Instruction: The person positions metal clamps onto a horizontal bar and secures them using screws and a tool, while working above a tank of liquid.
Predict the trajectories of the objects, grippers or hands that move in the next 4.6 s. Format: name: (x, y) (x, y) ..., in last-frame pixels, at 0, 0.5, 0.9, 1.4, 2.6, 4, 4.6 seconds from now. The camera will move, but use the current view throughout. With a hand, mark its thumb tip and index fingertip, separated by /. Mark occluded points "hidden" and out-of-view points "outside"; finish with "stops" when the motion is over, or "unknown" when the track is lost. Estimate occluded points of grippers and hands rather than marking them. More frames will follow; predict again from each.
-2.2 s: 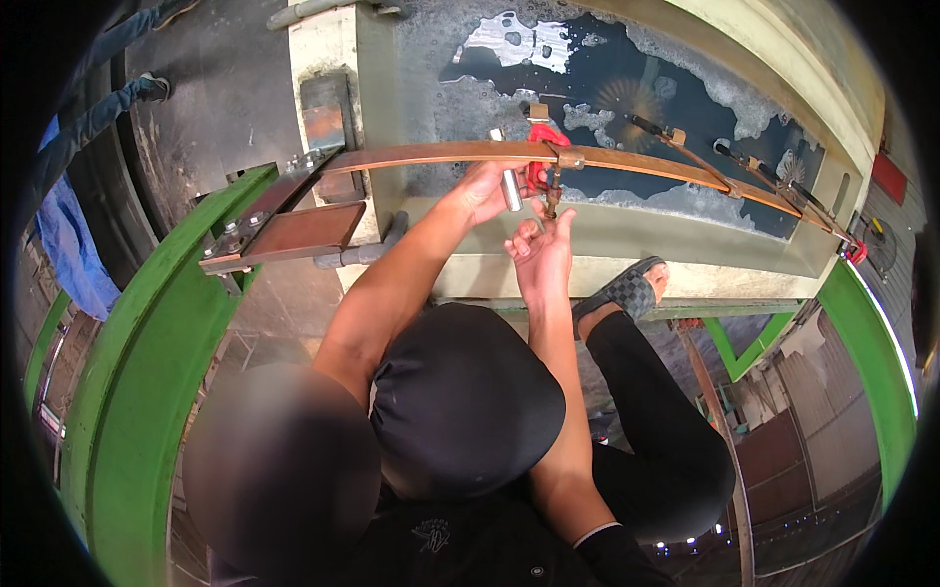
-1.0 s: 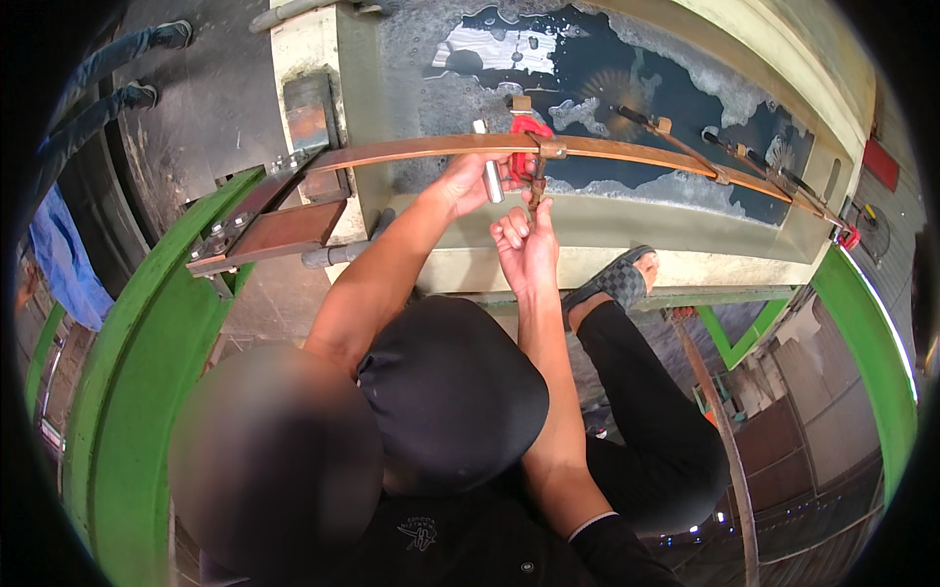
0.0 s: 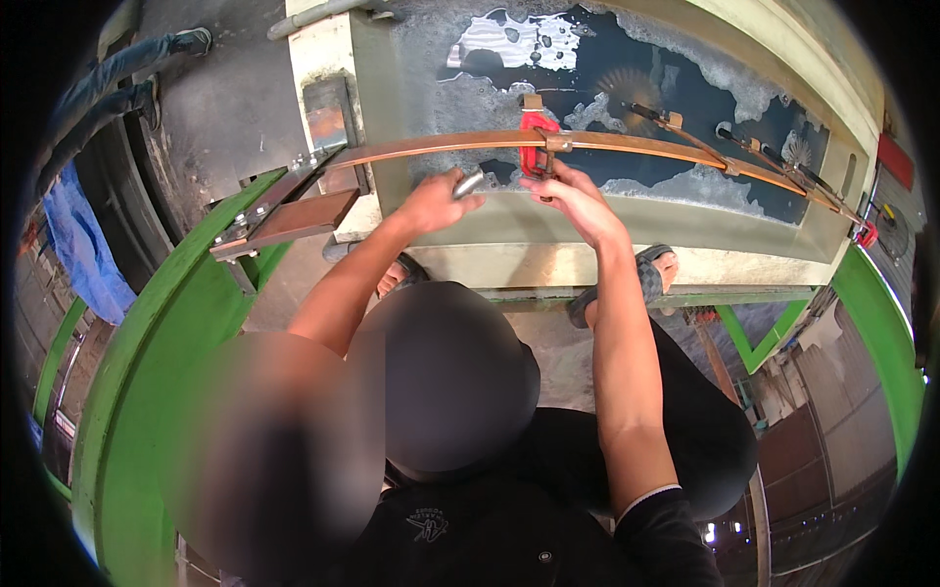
silver metal tube tool: (467, 185) (516, 201) (523, 199) (532, 197) (507, 197) (533, 195) (528, 194)
left hand: (483, 196)/(465, 186) (512, 216)/(510, 205) (539, 208)/(540, 192) (526, 211)/(520, 190) (505, 212)/(498, 200) (534, 207)/(522, 193) (528, 211)/(506, 210)
right hand: (539, 177)/(529, 166) (527, 171)/(518, 166) (528, 178)/(515, 166) (531, 176)/(517, 164) (526, 174)/(519, 173) (538, 175)/(540, 183) (526, 173)/(527, 176)

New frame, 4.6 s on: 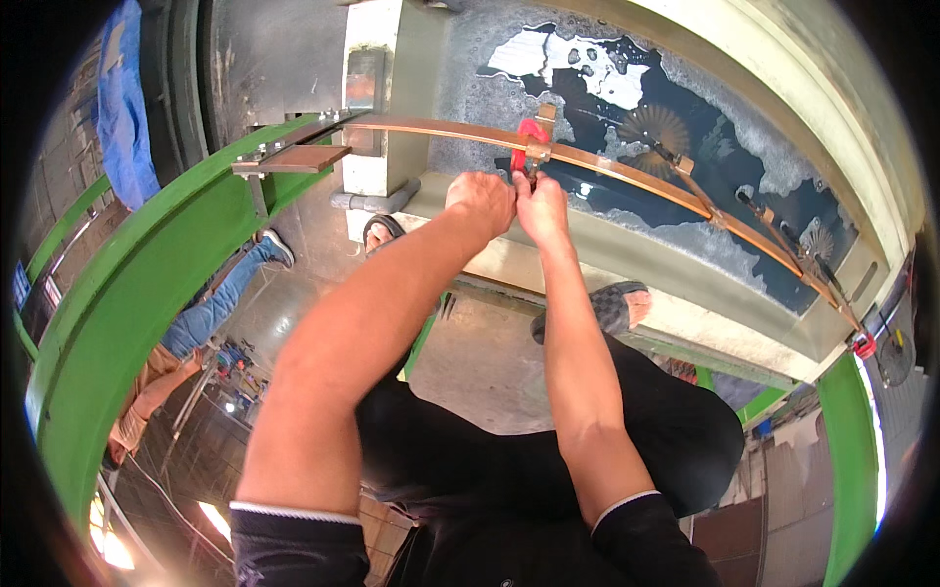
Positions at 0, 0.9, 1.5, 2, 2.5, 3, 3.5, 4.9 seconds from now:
silver metal tube tool: (519, 195) (515, 193) (520, 189) (523, 186) (527, 196) (468, 197) (654, 227) (637, 190)
left hand: (512, 209)/(493, 203) (511, 204)/(503, 192) (531, 204)/(531, 193) (521, 193)/(541, 171) (516, 201)/(515, 182) (469, 208)/(461, 199) (665, 225)/(692, 196) (639, 183)/(644, 169)
right hand: (519, 175)/(523, 179) (527, 183)/(530, 193) (523, 184)/(534, 185) (524, 198)/(535, 187) (525, 201)/(536, 182) (606, 239)/(613, 241) (780, 303)/(789, 301) (856, 337)/(858, 344)

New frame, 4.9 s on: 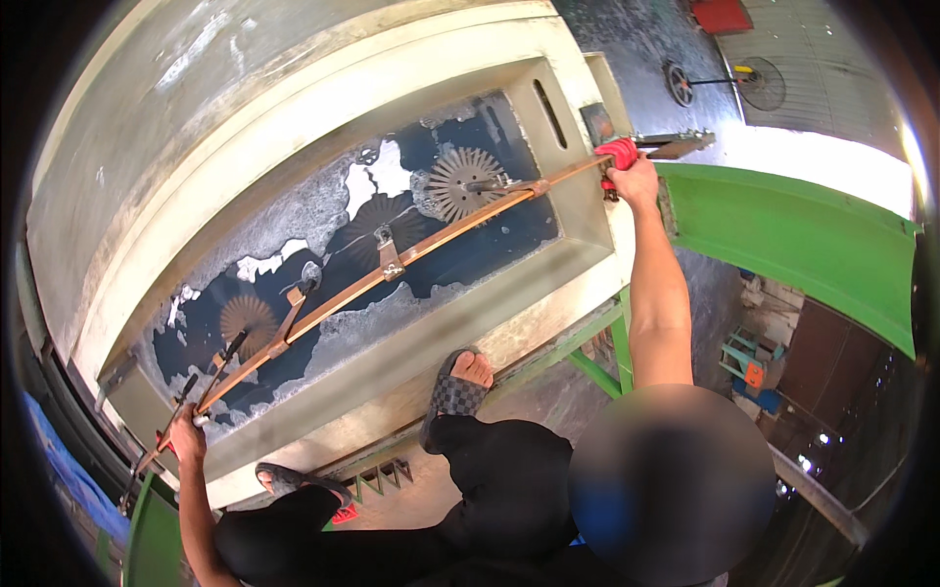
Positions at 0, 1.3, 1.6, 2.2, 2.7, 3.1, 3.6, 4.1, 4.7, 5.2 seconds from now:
silver metal tube tool: (200, 420) (222, 470) (267, 474) (260, 470) (229, 465) (238, 435) (235, 430) (275, 391) (252, 379) (267, 368)
red C-clamp: (617, 156) (206, 404) (250, 417) (242, 419) (209, 424) (222, 410) (199, 427) stops
red C-clamp: (620, 156) (210, 398) (255, 412) (244, 417) (238, 413) (253, 408) (236, 397) (286, 371) (286, 371) (286, 358)
red C-clamp: (623, 154) (190, 416) (238, 422) (227, 427) (220, 424) (233, 420) (225, 404) (275, 380) (331, 363) (384, 294)
red C-clamp: (626, 154) (198, 407) (244, 418) (235, 422) (228, 418) (242, 413) (237, 394) (290, 368) (346, 350) (400, 283)
left hand: (194, 418)/(194, 405) (218, 455)/(198, 437) (253, 459)/(244, 444) (254, 454)/(241, 442) (225, 442)/(217, 433) (239, 429)/(225, 416) (240, 435)/(234, 412) (287, 388)/(289, 381) (275, 365)/(286, 364) (282, 362)/(289, 364)
right hand: (610, 171)/(632, 166) (200, 413)/(196, 384) (241, 425)/(245, 402) (232, 433)/(232, 403) (224, 402)/(233, 397) (242, 392)/(246, 392) (238, 394)/(247, 385) (288, 374)/(294, 358) (353, 342)/(350, 334) (398, 274)/(404, 263)

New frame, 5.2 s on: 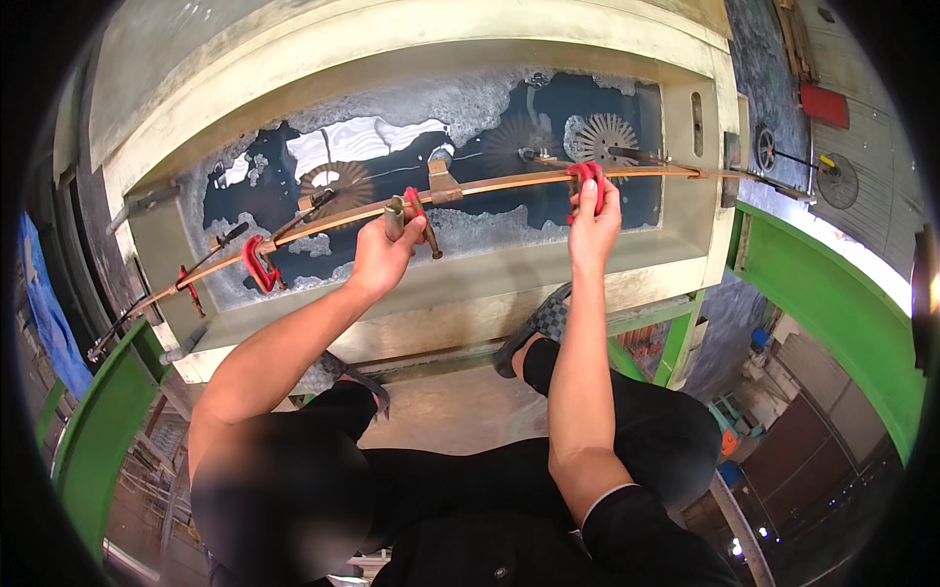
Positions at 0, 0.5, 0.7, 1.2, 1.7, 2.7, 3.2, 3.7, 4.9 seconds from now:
silver metal tube tool: (394, 219) (466, 216) (574, 151) (574, 172) (571, 173) (277, 313) (268, 315) (271, 320) (277, 308)
red C-clamp: (260, 264) (260, 264) (260, 264) (260, 264) (260, 264) (261, 257) (281, 288) (293, 294) (284, 293)
red C-clamp: (593, 188) (587, 185) (581, 186) (674, 176) (686, 180) (677, 186) stops
left hand: (421, 217)/(420, 224) (453, 208)/(472, 187) (572, 170)/(569, 158) (567, 177)/(576, 164) (581, 176)/(576, 160) (287, 303)/(289, 292) (280, 318)/(284, 315) (279, 317)/(290, 324) (284, 296)/(294, 287)
right hand: (589, 181)/(589, 175) (579, 180)/(583, 180) (573, 180)/(576, 178) (689, 168)/(678, 165) (685, 169)/(692, 179) (263, 276)/(288, 265) (290, 290)/(295, 272) (304, 292)/(304, 279) (304, 310)/(310, 305)

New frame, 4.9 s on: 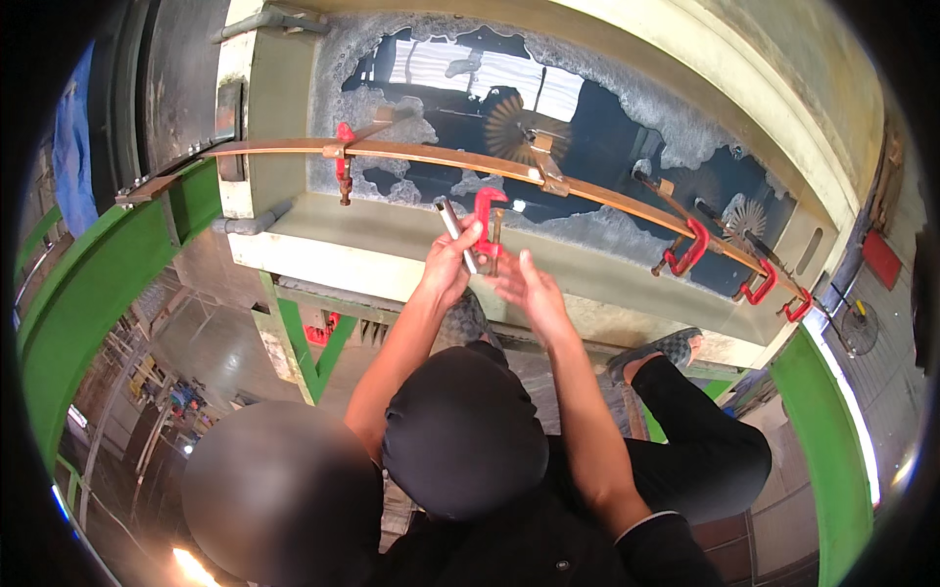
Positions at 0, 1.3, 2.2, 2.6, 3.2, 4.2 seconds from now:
silver metal tube tool: (455, 233) (505, 202) (502, 198) (507, 200) (503, 199) (499, 192)
red C-clamp: (486, 225) (538, 186) stops
left hand: (479, 227)/(484, 219) (525, 183)/(530, 177) (516, 182)/(527, 188) stops
right hand: (511, 257)/(502, 250) (533, 234)/(543, 233) (549, 239)/(517, 241) (552, 239)/(520, 238) (549, 233)/(524, 237) (535, 235)/(516, 238)

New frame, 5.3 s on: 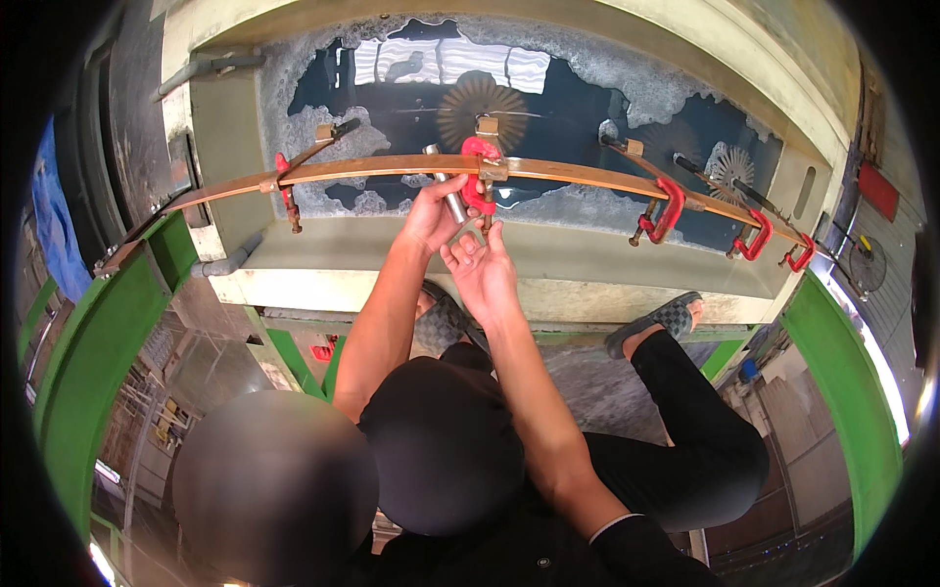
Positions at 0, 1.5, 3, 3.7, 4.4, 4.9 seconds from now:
silver metal tube tool: (449, 191) (464, 217) hidden (472, 219) (476, 228) (476, 228)
left hand: (462, 174)/(476, 175) (445, 220)/(450, 203) (473, 249)/(463, 233) (463, 222)/(464, 212) (463, 226)/(449, 214) (481, 238)/(450, 229)
right hand: (501, 223)/(478, 227) (475, 209)/(473, 210) (476, 200)/(482, 207) (484, 209)/(492, 213) (485, 208)/(493, 212) (478, 203)/(486, 205)

